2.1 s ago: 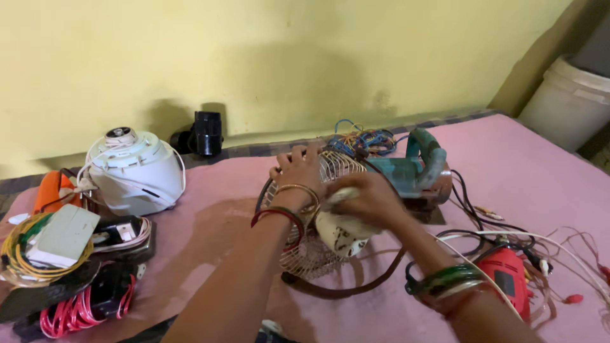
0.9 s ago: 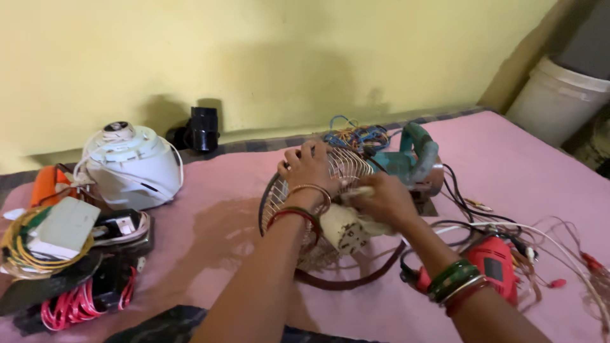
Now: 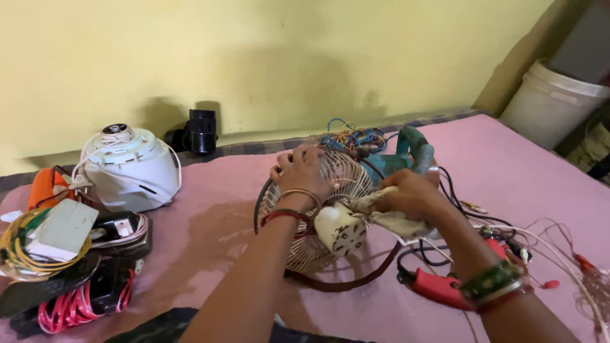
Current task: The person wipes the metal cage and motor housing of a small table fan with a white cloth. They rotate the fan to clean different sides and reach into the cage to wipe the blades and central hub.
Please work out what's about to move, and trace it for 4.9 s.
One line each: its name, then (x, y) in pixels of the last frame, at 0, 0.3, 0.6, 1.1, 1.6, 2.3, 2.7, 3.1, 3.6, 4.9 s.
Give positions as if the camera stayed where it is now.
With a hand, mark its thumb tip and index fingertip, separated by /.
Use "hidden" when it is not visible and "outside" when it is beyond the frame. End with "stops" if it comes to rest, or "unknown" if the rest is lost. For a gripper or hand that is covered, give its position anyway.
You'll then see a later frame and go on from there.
white cloth: (393, 215) (374, 232) (378, 231) (379, 211) (378, 231) (373, 233) (364, 233) (373, 238) (376, 228) (375, 235)
right hand: (376, 207)/(376, 199) (338, 219)/(342, 208) (338, 205)/(343, 198) (344, 207)/(347, 188) (348, 204)/(360, 192) (351, 202)/(356, 194) (342, 202)/(360, 183) (339, 203)/(347, 200) (346, 198)/(349, 196) (355, 202)/(344, 201)

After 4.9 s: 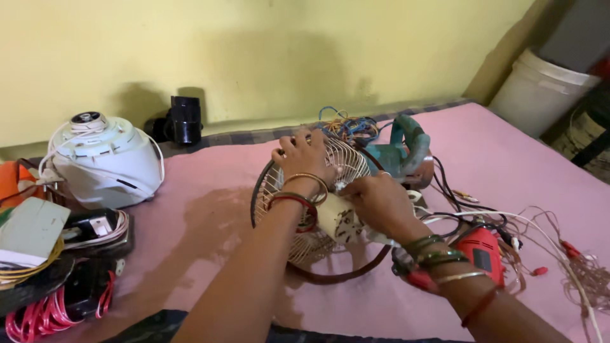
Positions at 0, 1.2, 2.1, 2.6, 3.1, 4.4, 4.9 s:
small table fan: (318, 202) (320, 202) (319, 207) (318, 204) (316, 202) (275, 203) (259, 202)
white cloth: (374, 231) (371, 224) (365, 227) (366, 225) (368, 204) (291, 187) (244, 223)
left hand: (332, 172)/(322, 143) (333, 170)/(320, 139) (336, 173)/(323, 144) (335, 171)/(321, 143) (330, 171)/(315, 142) (243, 173)/(216, 169) (244, 182)/(247, 170)
right hand: (353, 196)/(342, 195) (356, 190)/(351, 179) (349, 194)/(343, 188) (347, 194)/(342, 189) (366, 165)/(362, 172) (280, 205)/(286, 182) (240, 238)/(237, 204)

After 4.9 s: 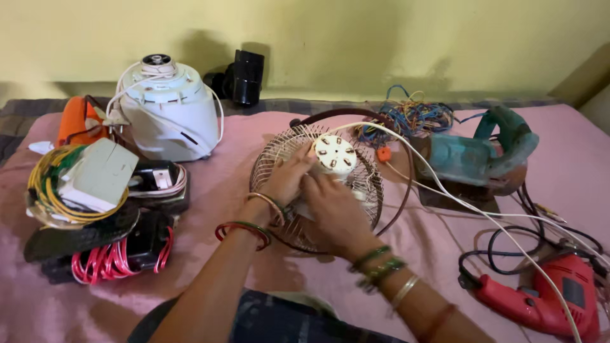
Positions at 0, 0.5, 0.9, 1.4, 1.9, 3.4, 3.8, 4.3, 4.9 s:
white cloth: (310, 202) (329, 197) (316, 205) (318, 211) (323, 208) (315, 217) (355, 186) (334, 192) (364, 192)
left hand: (309, 157)/(310, 144) (306, 169)/(309, 152) (300, 169)/(308, 152) (300, 172)/(306, 157) (304, 175)/(308, 156) (301, 170)/(308, 164) (291, 166)/(299, 169) (270, 161)/(287, 157) (311, 185)/(315, 180)
right hand: (303, 217)/(305, 181) (329, 208)/(322, 188) (320, 204)/(320, 185) (322, 226)/(313, 206) (329, 236)/(320, 216) (317, 197)/(314, 183) (304, 183)/(303, 176) (283, 173)/(286, 168) (361, 203)/(355, 191)

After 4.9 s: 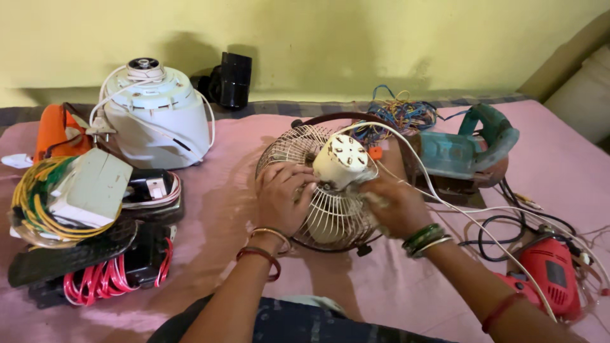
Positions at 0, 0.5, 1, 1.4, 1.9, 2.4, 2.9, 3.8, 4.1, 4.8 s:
small table fan: (322, 181) (322, 179) (322, 179) (319, 181) (322, 186) (307, 178) (363, 203) (365, 195) (363, 192) (360, 195)
white cloth: (364, 191) (355, 193) (349, 198) (351, 199) (361, 204) (388, 189) (407, 161) (366, 201) (367, 207) (359, 219)
left hand: (313, 185)/(316, 180) (322, 181)/(318, 177) (314, 184)/(318, 180) (310, 183)/(306, 170) (363, 170)/(345, 131) (333, 177)/(332, 135) (390, 190)/(375, 169) (344, 204)/(337, 169) (340, 225)/(341, 166) (352, 215)/(338, 168)
right hand: (361, 201)/(355, 189) (355, 190)/(347, 186) (350, 191)/(345, 185) (348, 203)/(342, 195) (356, 210)/(360, 191) (379, 185)/(381, 171) (404, 165)/(407, 144) (367, 219)/(366, 210) (373, 212)/(364, 196) (362, 220)/(355, 212)

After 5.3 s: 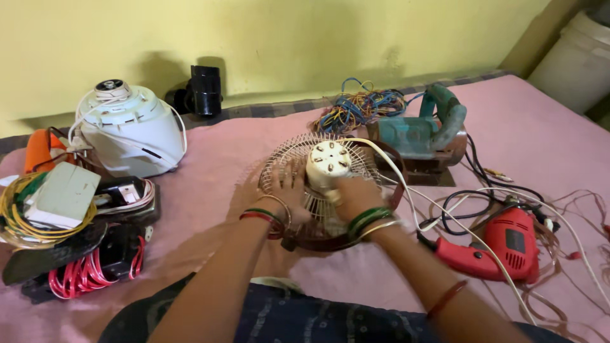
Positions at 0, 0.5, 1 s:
white cloth: (333, 197) (347, 200) (306, 203)
left hand: (310, 219)/(301, 164) (319, 228)/(301, 161) (305, 213)/(302, 166)
right hand: (338, 200)/(339, 196) (351, 194)/(353, 189) (314, 207)/(313, 201)

